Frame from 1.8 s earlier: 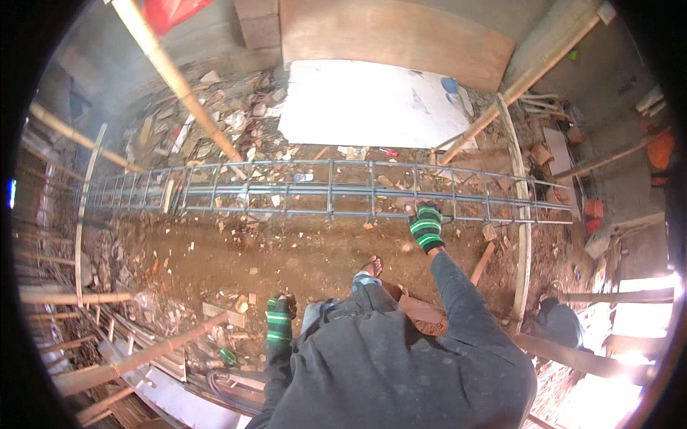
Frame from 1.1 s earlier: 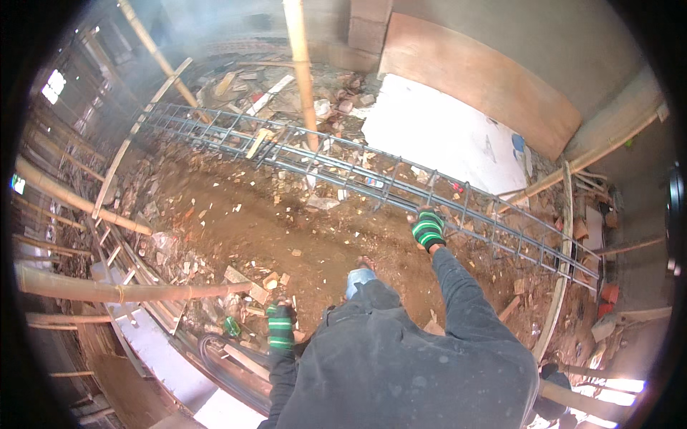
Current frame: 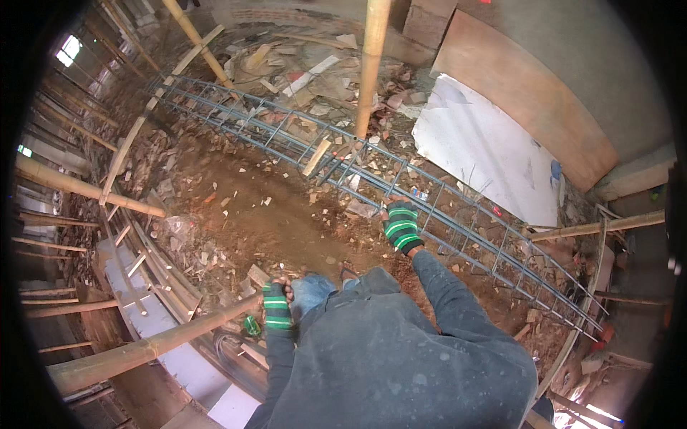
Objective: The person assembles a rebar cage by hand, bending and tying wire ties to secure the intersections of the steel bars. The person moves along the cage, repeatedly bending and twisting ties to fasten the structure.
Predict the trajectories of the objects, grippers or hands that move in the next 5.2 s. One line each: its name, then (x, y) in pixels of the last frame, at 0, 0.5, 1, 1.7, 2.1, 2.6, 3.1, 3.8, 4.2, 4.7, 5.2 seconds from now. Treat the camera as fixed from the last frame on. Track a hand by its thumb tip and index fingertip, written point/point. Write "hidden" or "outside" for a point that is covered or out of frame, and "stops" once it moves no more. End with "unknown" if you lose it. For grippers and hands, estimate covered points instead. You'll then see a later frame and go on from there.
left hand: (283, 278)/(284, 282) (259, 262)/(262, 268) (213, 249)/(217, 252) (186, 220)/(189, 220) (172, 191)/(175, 192) (173, 181)/(176, 184) (166, 177)/(167, 178) (179, 180)/(180, 183) (160, 155)/(160, 156) (160, 146)/(160, 148) (158, 144)/(158, 146)
right hand: (385, 214)/(389, 201) (340, 192)/(345, 178) (297, 167)/(304, 159) (240, 140)/(244, 125) (224, 128)/(226, 115) (207, 120)/(209, 109) (185, 112)/(186, 102) (165, 104)/(167, 96) (166, 105)/(167, 98) (155, 99)/(156, 91) (148, 97)/(150, 90)

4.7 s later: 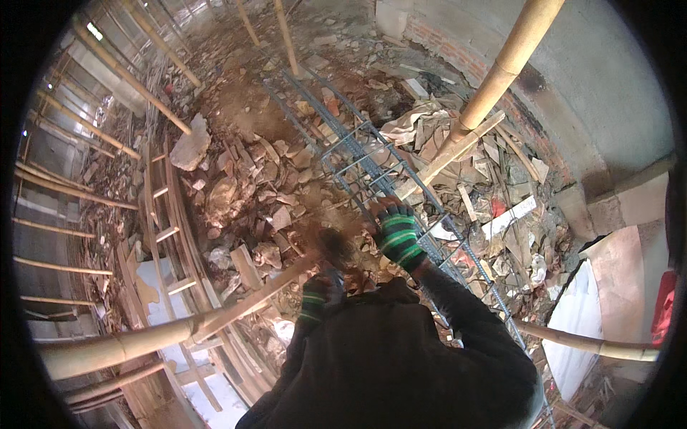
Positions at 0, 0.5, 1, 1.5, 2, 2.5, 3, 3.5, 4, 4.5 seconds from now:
thin tie wire: hidden hidden hidden (336, 257) (407, 325) (453, 334) (474, 346) (493, 382) hidden hidden
left hand: (321, 275)/(322, 280) (313, 262)/(313, 268) (291, 239)/(292, 243) (331, 257)/(339, 257) (403, 317)/(407, 316) (451, 333)/(453, 330) (475, 345)/(478, 344) (493, 383)/(498, 378) (497, 377)/(507, 359) (497, 402)/(516, 393)
right hand: (369, 227)/(375, 205) (333, 184)/(341, 165) (296, 203)/(310, 187) (335, 277)/(336, 265) (406, 339)/(414, 327) (452, 380)/(452, 373) (452, 396)/(451, 390) outside/(463, 428) outside/(476, 427) outside/(493, 428)

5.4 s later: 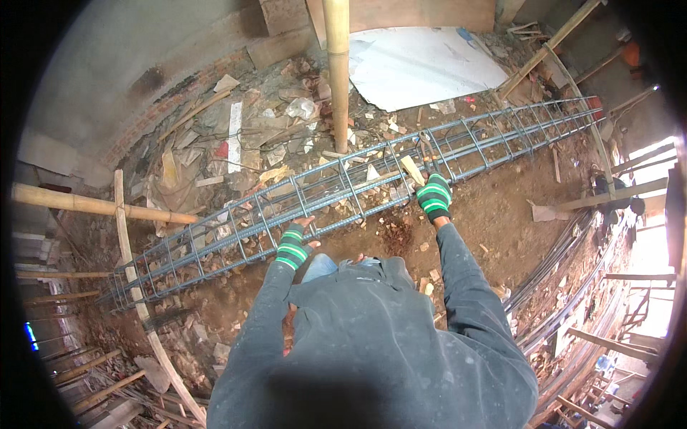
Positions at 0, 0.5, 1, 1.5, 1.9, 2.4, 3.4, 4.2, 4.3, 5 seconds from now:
small wooden block: (412, 171) (329, 232) (332, 229) (313, 228) (300, 245) (371, 199) (361, 160) stops
left hand: (317, 245)/(312, 217) (314, 224)/(311, 222) (320, 224)/(317, 219) (249, 232)/(246, 228) (279, 234)/(273, 228) (273, 219)/(264, 211) (340, 191)/(330, 185) (352, 175)/(347, 174) (352, 177)/(348, 176) (341, 192)/(332, 185)
right hand: (416, 186)/(425, 177) (350, 231)/(348, 220) (352, 227)/(349, 214) (337, 231)/(334, 219) (323, 245)/(317, 232) (379, 212)/(387, 200) (378, 164)/(371, 152) (377, 161)/(371, 148) stops

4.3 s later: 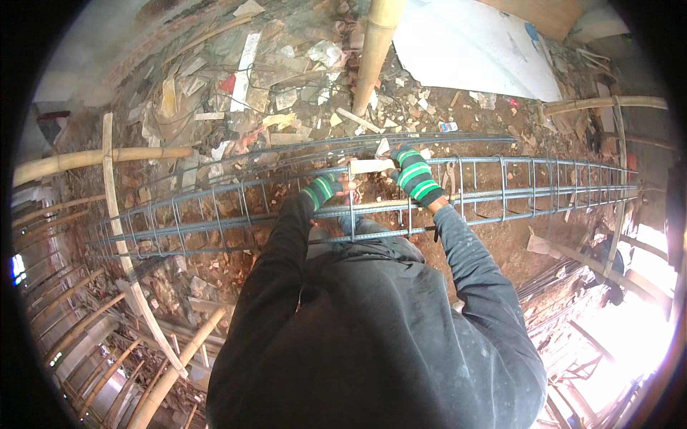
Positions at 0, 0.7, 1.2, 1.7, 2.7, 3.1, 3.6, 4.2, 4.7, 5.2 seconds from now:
small wooden block: (371, 166) (369, 166) (372, 164) (371, 165) (432, 185) (428, 177) (421, 176) stops
thin tie wire: hidden hidden hidden hidden hidden hidden (345, 209) (338, 168) (345, 157) (355, 159)
left hand: (355, 182)/(352, 171) (339, 196)/(332, 181) (294, 198)/(288, 191) (297, 196)/(293, 191) (291, 194)/(287, 188) (284, 189)/(278, 189) (342, 206)/(345, 206) (339, 172)/(344, 172) (347, 178)/(347, 175) (358, 177)/(354, 179)
right hand: (387, 174)/(387, 156) (390, 171)/(388, 154) (398, 172)/(397, 151) (395, 170)/(395, 153) (424, 197)/(440, 195) (427, 194)/(433, 186) (342, 215)/(336, 216) (341, 154)/(334, 149) (358, 147)/(351, 143) (358, 145)/(357, 139)

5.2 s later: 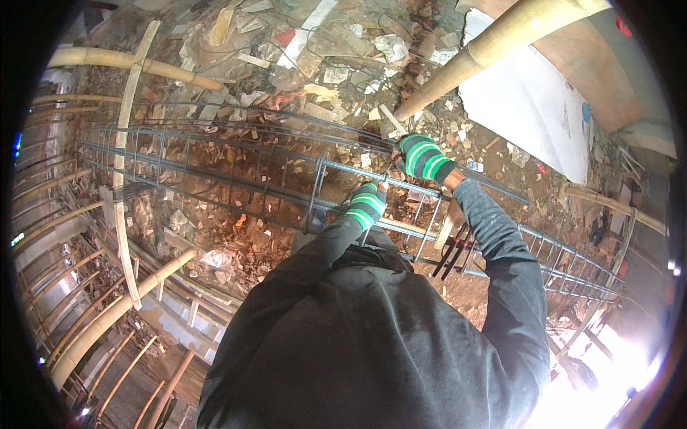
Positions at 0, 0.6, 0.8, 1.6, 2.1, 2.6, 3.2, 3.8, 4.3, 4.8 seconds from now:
thin tie wire: (391, 169) (390, 184) (392, 184) (388, 182) (388, 180) stops
left hand: (387, 188)/(381, 187) (390, 190)/(380, 194) (391, 189)/(382, 190) (386, 179)/(375, 192) (379, 178)/(373, 187) (373, 190)/(374, 181) (372, 178)/(372, 173) (386, 174)/(382, 173) stops
right hand: (400, 159)/(402, 152) (397, 192)/(402, 188) (396, 184)/(401, 179) (386, 208)/(392, 196) (393, 186)/(407, 168) (393, 183)/(398, 172) (403, 180)/(397, 170) (397, 179)/(398, 172) stops

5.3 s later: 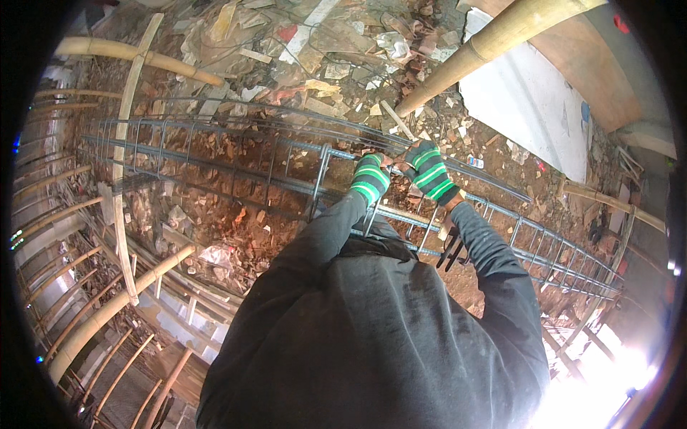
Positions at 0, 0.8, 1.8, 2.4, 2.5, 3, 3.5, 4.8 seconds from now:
black-handled pincers: (452, 249) (452, 249) (465, 203) (405, 147) (404, 145) (399, 136) (393, 133) (401, 152)
left hand: (384, 163)/(386, 160) (382, 179)/(377, 149) (386, 185)/(378, 168) (391, 164)/(390, 164) (391, 164)/(390, 163) (392, 170)/(391, 171) (395, 174)/(394, 171) (396, 167)/(397, 162)
right hand: (400, 169)/(407, 162) (414, 167)/(420, 154) (483, 218)/(487, 206) (451, 144)/(442, 133) (453, 143)/(441, 133) (446, 138)/(436, 127) (444, 136)/(435, 128) (465, 153)/(448, 133)

